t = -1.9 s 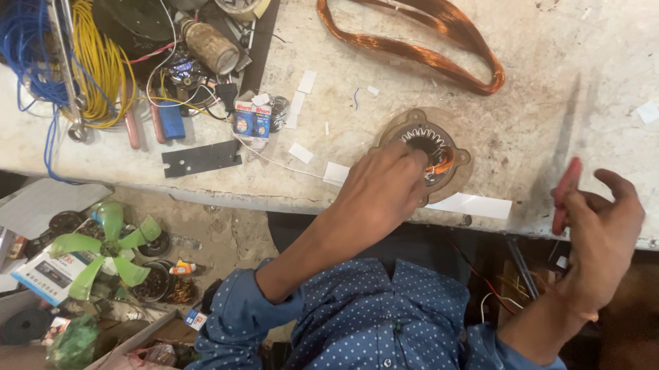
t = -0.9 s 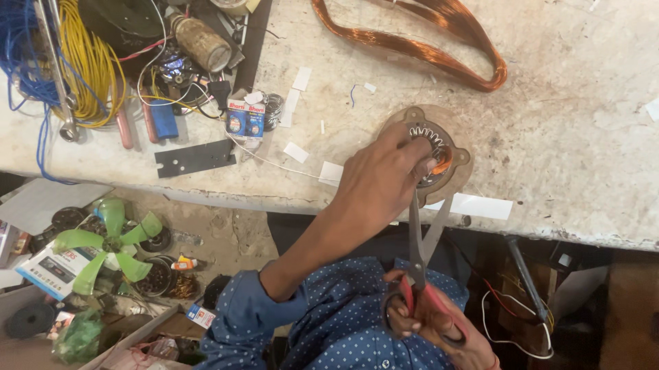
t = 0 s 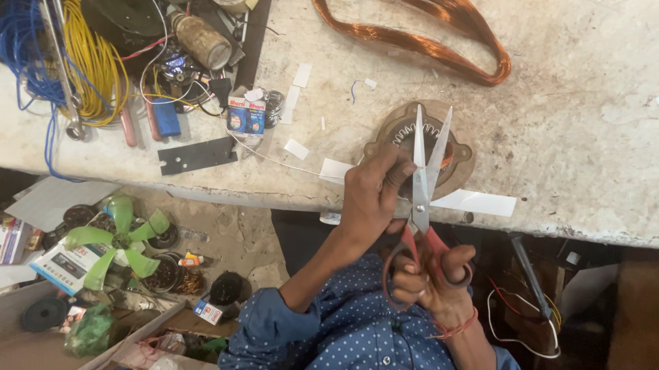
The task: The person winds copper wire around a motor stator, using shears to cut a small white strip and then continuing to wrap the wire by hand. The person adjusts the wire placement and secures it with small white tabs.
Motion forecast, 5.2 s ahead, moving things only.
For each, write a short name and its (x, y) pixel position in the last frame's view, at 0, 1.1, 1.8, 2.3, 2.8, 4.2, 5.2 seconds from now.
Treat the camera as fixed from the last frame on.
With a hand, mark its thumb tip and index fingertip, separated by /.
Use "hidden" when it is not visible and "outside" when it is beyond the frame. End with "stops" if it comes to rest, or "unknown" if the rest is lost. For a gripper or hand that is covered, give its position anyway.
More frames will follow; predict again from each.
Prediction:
red-handled scissors: (420, 211) (490, 228) (595, 129) stops
motor stator with copper winding: (420, 152) (420, 152) (420, 152) (426, 145) (440, 124) (436, 146) (438, 146)
white string: (286, 165) (285, 165) (295, 154) (297, 172) stops
left hand: (412, 163)/(407, 165) (404, 163)/(418, 148) (427, 156)/(420, 103) (438, 198)/(440, 160) (423, 141)/(434, 115) (427, 170)/(424, 156) (413, 161)/(427, 150)
right hand: (476, 252)/(394, 236) (520, 275)/(437, 215) (534, 174)/(597, 152) (481, 178)/(518, 157) (455, 165)/(472, 142) (453, 167)/(448, 153) (449, 170)/(447, 158)

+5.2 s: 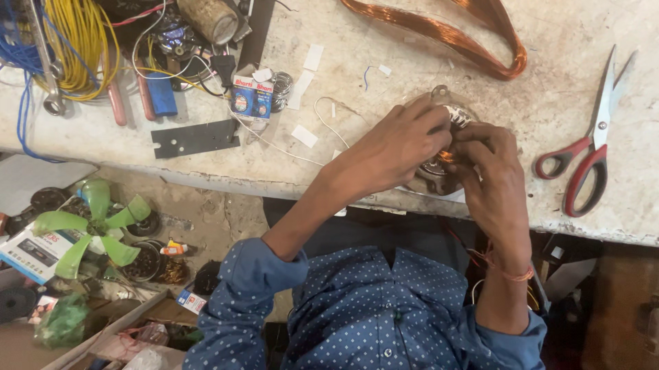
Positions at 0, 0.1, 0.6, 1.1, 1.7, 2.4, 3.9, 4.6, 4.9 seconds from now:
white string: (309, 160) (309, 160) (309, 160) (309, 160) (309, 160) (338, 140) (337, 176) (331, 173) (332, 172)
left hand: (422, 153)/(437, 142) (424, 155)/(437, 142) (439, 165)/(435, 148) (450, 163)/(433, 153) (440, 163)/(439, 155) (330, 108)/(329, 91) (431, 217)/(436, 204) (432, 179)/(431, 171) (432, 171)/(431, 166)
right hand: (457, 164)/(457, 151) (454, 163)/(455, 152) (450, 168)/(453, 151) (456, 158)/(452, 154) (454, 165)/(455, 151) (493, 159)/(501, 144) (445, 192)/(439, 184) (455, 170)/(462, 166) (477, 149)/(488, 137)

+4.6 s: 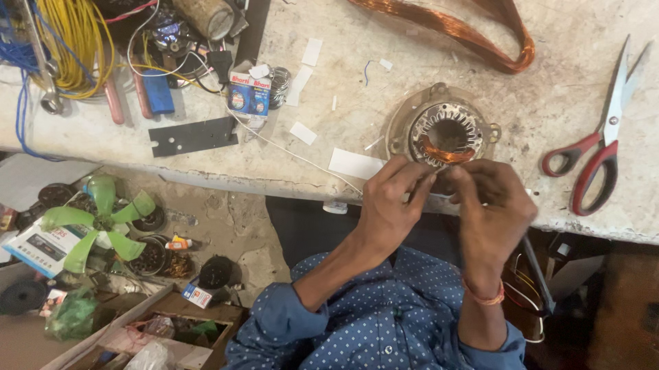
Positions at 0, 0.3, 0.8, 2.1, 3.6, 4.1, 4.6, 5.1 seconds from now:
white string: (329, 173) (330, 172) (328, 172) (335, 130) (322, 136) (332, 134) (331, 138) (325, 143)
left hand: (434, 177)/(434, 169) (434, 169)/(433, 164) (437, 167)/(437, 162) (469, 164)/(461, 156) (437, 150)/(438, 142) (464, 139)/(435, 138) (469, 150)/(456, 144) (441, 159)/(449, 139)
right hand: (458, 168)/(466, 164) (481, 146)/(492, 134) (451, 144)/(453, 135) (481, 150)/(480, 154) (482, 177)/(487, 185) (475, 174)/(470, 175) (465, 173)/(467, 175) (462, 140)/(459, 134)

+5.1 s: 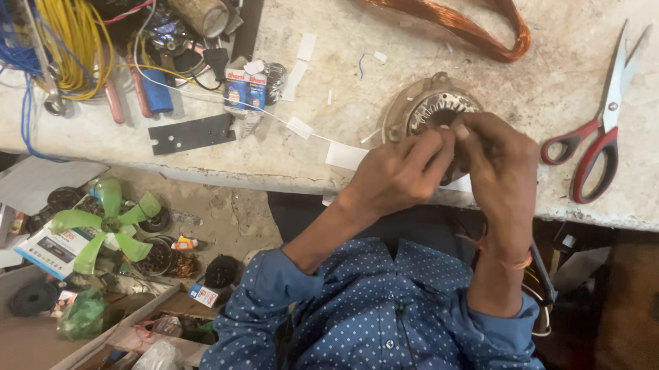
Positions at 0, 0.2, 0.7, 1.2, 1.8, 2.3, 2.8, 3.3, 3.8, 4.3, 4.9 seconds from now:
red-handled scissors: (612, 110) (612, 110) (612, 110) (612, 110) (612, 110) (611, 110) (605, 121) (651, 130) (428, 234) (431, 237) (435, 194)
white string: (321, 137) (325, 133) (322, 148) (319, 144) (320, 138) (316, 144) (312, 142) stops
left hand: (437, 149)/(444, 129) (441, 153)/(451, 133) (452, 150)/(457, 148) (452, 128)/(431, 125) (447, 125)/(420, 132) (435, 160)/(422, 156) (420, 153)/(431, 131) (439, 135)/(434, 132) (436, 130)/(431, 122) (440, 127)/(429, 122) (432, 143)/(425, 139)
right hand: (459, 130)/(455, 124) (458, 125)/(451, 122) (465, 153)/(472, 163) (474, 154)/(471, 152) (456, 164)/(456, 164) (551, 149)/(580, 144) (559, 161)/(596, 157) (623, 174)/(656, 146) (444, 249)/(402, 247) (467, 273)/(404, 259) (493, 238)/(409, 226)

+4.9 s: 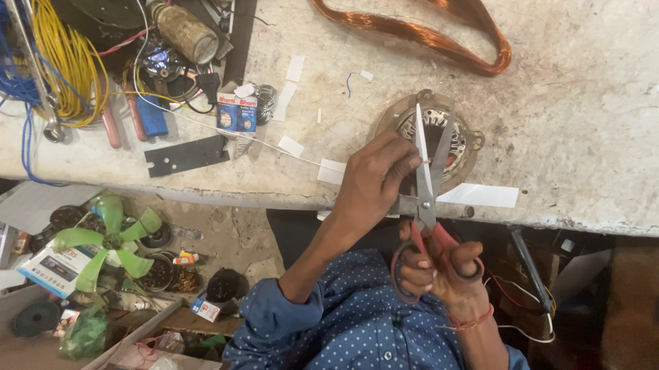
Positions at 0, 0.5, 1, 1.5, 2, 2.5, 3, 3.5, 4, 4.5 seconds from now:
red-handled scissors: (426, 207) (423, 204) (423, 202) (603, 168) (550, 124) stops
white string: (303, 159) (303, 160) (303, 160) (247, 98) (266, 147) stops
left hand: (420, 158)/(414, 154) (419, 158)/(415, 155) (413, 164)/(412, 159) (249, 59)/(255, 53) (417, 181)/(429, 146) (406, 183)/(425, 153) (415, 194)/(428, 162) (427, 178)/(419, 160) (408, 164)/(417, 154) (417, 181)/(415, 156)
right hand: (486, 249)/(404, 238) (475, 244)/(402, 235) (477, 250)/(395, 232) (526, 192)/(584, 163) (513, 174)/(550, 153) (425, 196)/(442, 160) (428, 185)/(438, 166) (431, 177)/(438, 163) (427, 179)/(438, 166) (436, 179)/(442, 162)

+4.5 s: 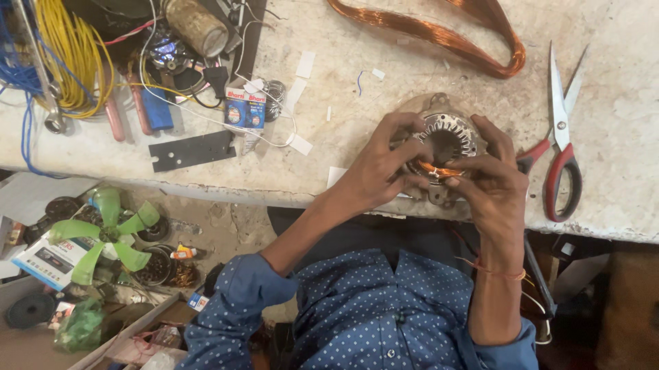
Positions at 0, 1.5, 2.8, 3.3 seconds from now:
motor stator with copper winding: (443, 148) (526, 129) (468, 141) (468, 144)
round tan support ring: (412, 105) (432, 149) (421, 111) (421, 108)
left hand: (425, 182)/(425, 157) (438, 158)/(434, 122) (427, 171)/(429, 121) (426, 174)/(431, 125)
right hand: (444, 180)/(451, 163) (551, 158)/(558, 129) (551, 112)/(500, 116) (547, 126)/(516, 109)

